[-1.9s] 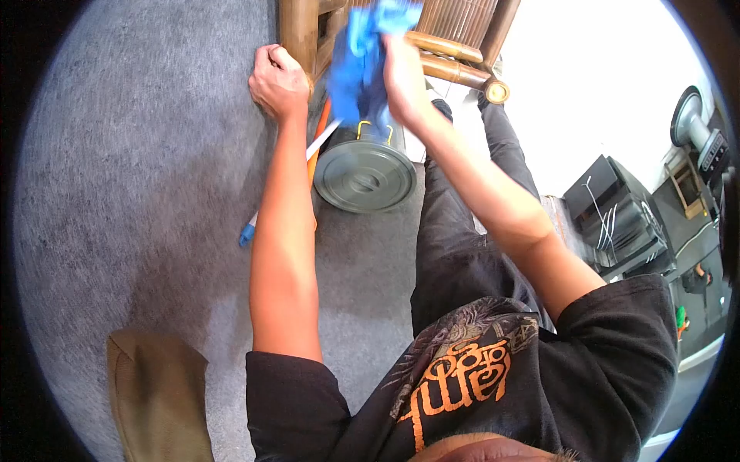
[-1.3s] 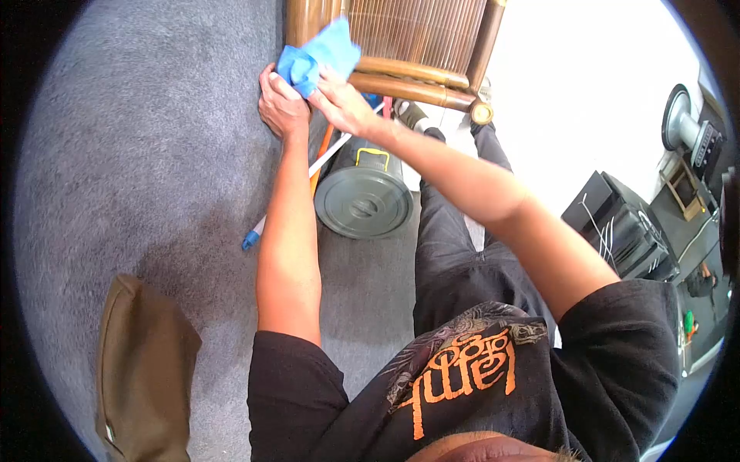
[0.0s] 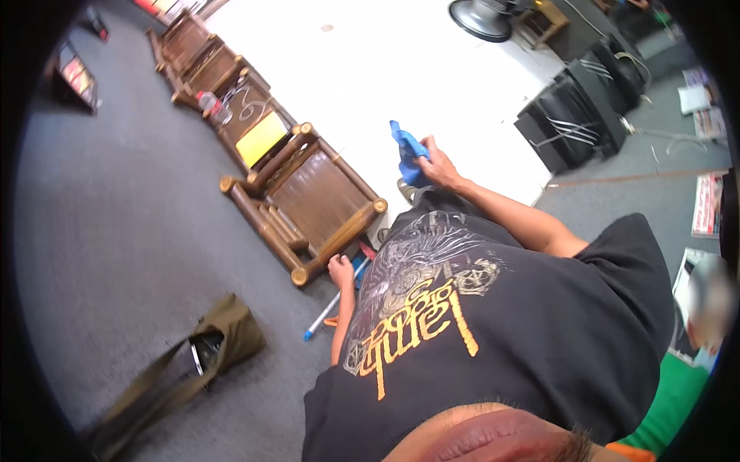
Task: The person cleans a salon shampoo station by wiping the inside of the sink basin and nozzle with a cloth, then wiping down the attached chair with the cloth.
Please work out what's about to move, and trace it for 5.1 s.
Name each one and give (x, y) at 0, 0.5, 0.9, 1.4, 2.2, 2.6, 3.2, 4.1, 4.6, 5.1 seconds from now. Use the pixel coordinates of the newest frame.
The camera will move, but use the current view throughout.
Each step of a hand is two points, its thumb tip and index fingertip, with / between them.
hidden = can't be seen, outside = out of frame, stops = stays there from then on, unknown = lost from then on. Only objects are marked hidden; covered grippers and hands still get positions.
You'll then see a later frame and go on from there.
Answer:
blue cleaning cloth: (409, 155) (382, 171) (375, 143) (381, 101) (398, 58) (377, 58) outside outside outside outside
left hand: (343, 255)/(337, 255) (360, 227)/(359, 228) (363, 153)/(360, 151) (377, 109)/(380, 119) (379, 62)/(379, 69) (382, 51)/(381, 57) outside outside outside outside
right hand: (418, 157)/(421, 145) (398, 170)/(390, 164) (383, 140)/(382, 138) (391, 93)/(389, 95) (409, 50)/(415, 56) (451, 73)/(455, 77) (507, 7)/(492, 10) outside outside outside

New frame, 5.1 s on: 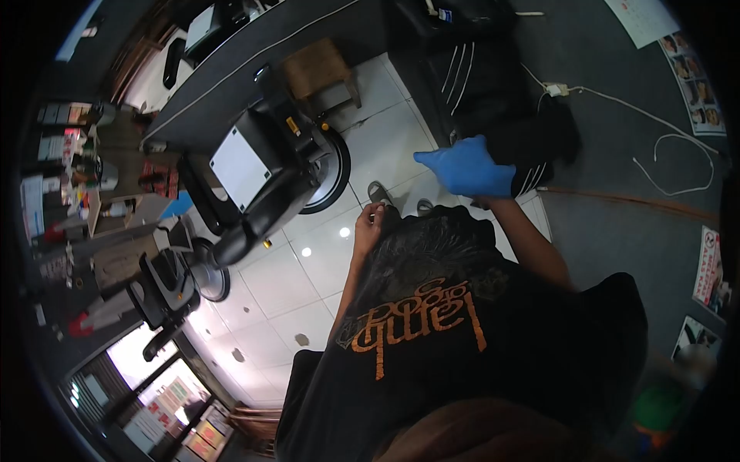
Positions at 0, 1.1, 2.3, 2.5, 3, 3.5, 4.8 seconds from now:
blue cleaning cloth: (468, 169) (410, 9) (410, 22) stops
left hand: (380, 207)/(381, 203) (371, 21)/(371, 27) (415, 38)/(419, 18) stops
right hand: (457, 153)/(443, 150) (402, 20)/(410, 4) (391, 156)/(393, 161) (408, 160)/(408, 164) (439, 151)/(434, 153) (433, 99)/(418, 109) (449, 108)/(429, 108)

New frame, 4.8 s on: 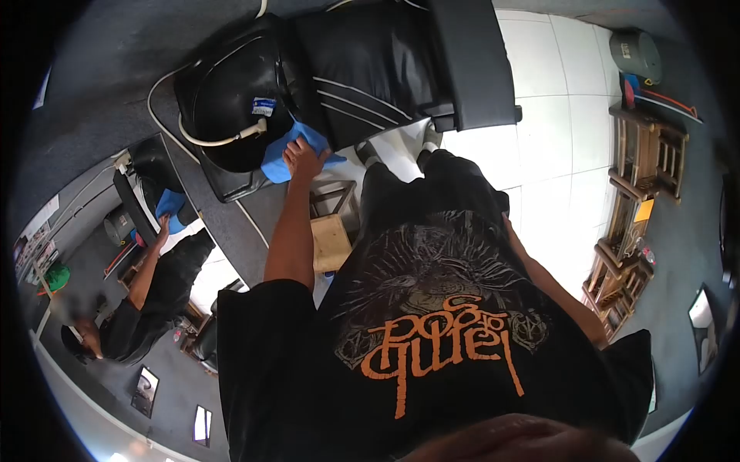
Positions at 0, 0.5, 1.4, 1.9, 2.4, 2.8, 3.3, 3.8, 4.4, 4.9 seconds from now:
blue cleaning cloth: (295, 152) (294, 150) (290, 151) (225, 180) (245, 176) (265, 164) (204, 181) (234, 183) (235, 187) (218, 179)
left hand: (327, 151)/(297, 139) (329, 149)/(301, 138) (305, 157)/(296, 143) (220, 191)/(213, 181) (269, 165)/(266, 155) (285, 170)/(282, 153) (209, 182)/(195, 173) (254, 200)/(240, 185) (257, 197)/(242, 186) (237, 181)/(221, 174)
right hand: (504, 211)/(482, 214) (494, 189)/(497, 193) (347, 161)/(349, 160) (375, 169)/(376, 170) (328, 160)/(333, 160) (325, 164)/(326, 162) (326, 166)/(327, 165) (309, 166)/(312, 166) (333, 166)/(334, 165) (342, 164)/(344, 164)

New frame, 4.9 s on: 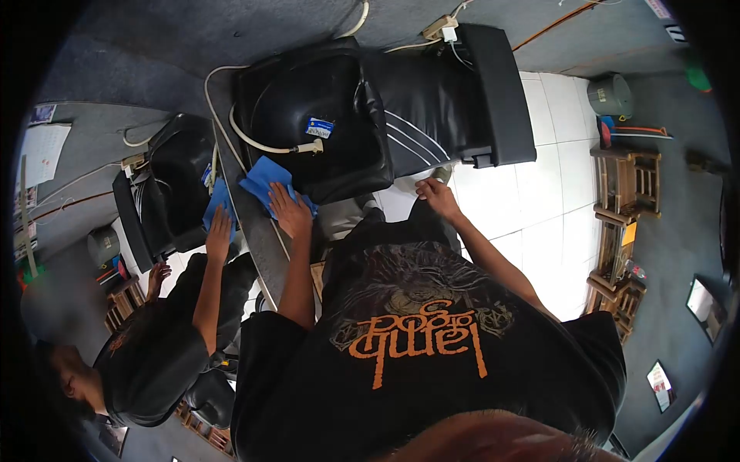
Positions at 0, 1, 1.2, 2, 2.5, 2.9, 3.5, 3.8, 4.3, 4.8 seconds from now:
blue cleaning cloth: (273, 187) (361, 168) (354, 175) (422, 164) (400, 201) (404, 197) (409, 196) (417, 187) (487, 187) (545, 206)
blue and white shampoo sachet: (320, 128) (320, 128) (320, 128) (320, 128) (320, 128) (319, 130) (301, 113) (304, 124) (302, 131) (289, 147)
left hand: (295, 193)/(277, 182) (391, 165)/(378, 147) (364, 172)/(358, 160) (326, 139)/(321, 139) (319, 128)/(321, 113) (313, 132)/(314, 119) (306, 118)/(296, 119) (305, 127)/(295, 129) (298, 134)/(291, 126) (275, 143)/(281, 140)
right hand: (421, 183)/(417, 185) (433, 181)/(430, 183) (437, 182)/(434, 185) (434, 162)/(430, 162) (408, 198)/(411, 203) (410, 197)/(414, 200) (412, 197)/(416, 200) (422, 189)/(422, 191) (496, 188)/(492, 187) (551, 206)/(544, 204)

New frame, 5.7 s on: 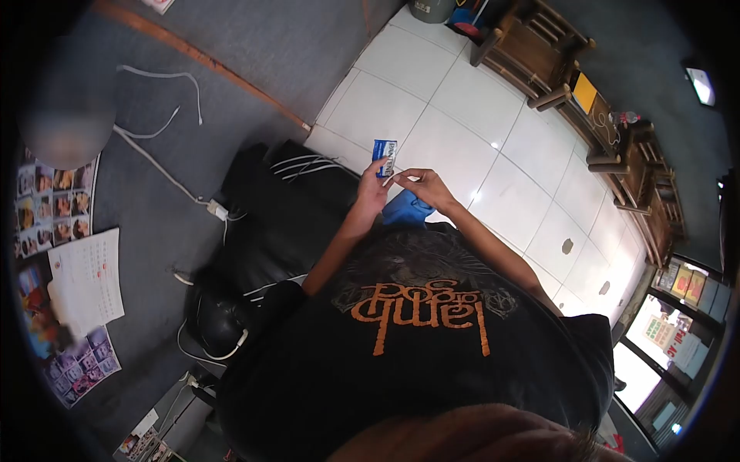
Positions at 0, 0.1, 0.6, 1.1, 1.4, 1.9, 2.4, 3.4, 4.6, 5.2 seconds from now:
blue cleaning cloth: (407, 208) (416, 187) (449, 65) (477, 18) (482, 5) (484, 15) (449, 43) (335, 349) (256, 341) (257, 337)
blue and white shampoo sachet: (384, 157) (400, 131) (436, 17) outside outside hidden hidden hidden hidden hidden
left hand: (383, 158)/(385, 159) (395, 137)/(397, 140) (434, 35)/(435, 40) (369, 55)/(369, 61) (395, 96)/(401, 102) (422, 36)/(418, 47) (454, 63)/(443, 72) (342, 344)/(346, 346) (245, 360)/(242, 358) (252, 345)/(243, 342)
right hand: (398, 180)/(400, 182) (406, 153)/(403, 156) (446, 42)/(444, 45) (472, 2)/(474, 6) outside (477, 2)/(483, 7) (445, 38)/(434, 43) (335, 320)/(344, 311) (266, 349)/(255, 346) (261, 349)/(257, 339)

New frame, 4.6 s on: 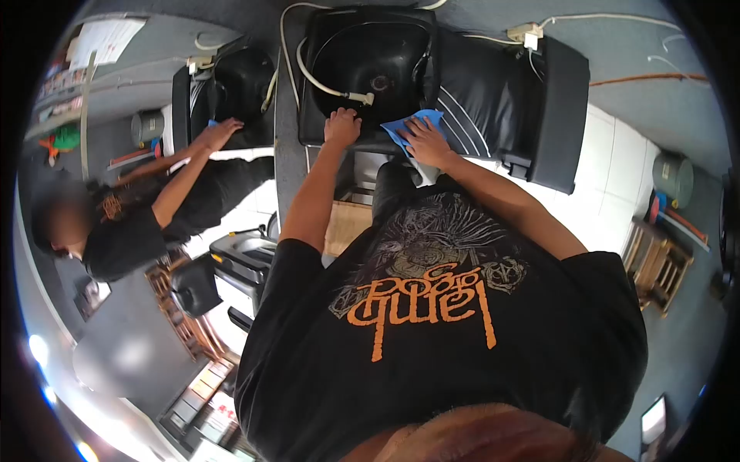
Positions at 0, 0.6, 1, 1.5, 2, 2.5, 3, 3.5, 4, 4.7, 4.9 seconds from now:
blue cleaning cloth: (413, 131) (412, 128) (412, 129) (407, 121) (401, 118) (404, 122) (405, 119) (406, 120) (387, 93) (386, 124) (391, 124)
right hand: (408, 148)/(399, 131) (396, 140)/(403, 126) (392, 139)/(398, 125) (399, 125)/(407, 116) (385, 127)/(392, 117) (378, 126)/(388, 126) (379, 119)/(389, 119) (380, 124)/(389, 126) (384, 97)/(390, 89) (376, 136)/(384, 130) (379, 120)/(388, 122)

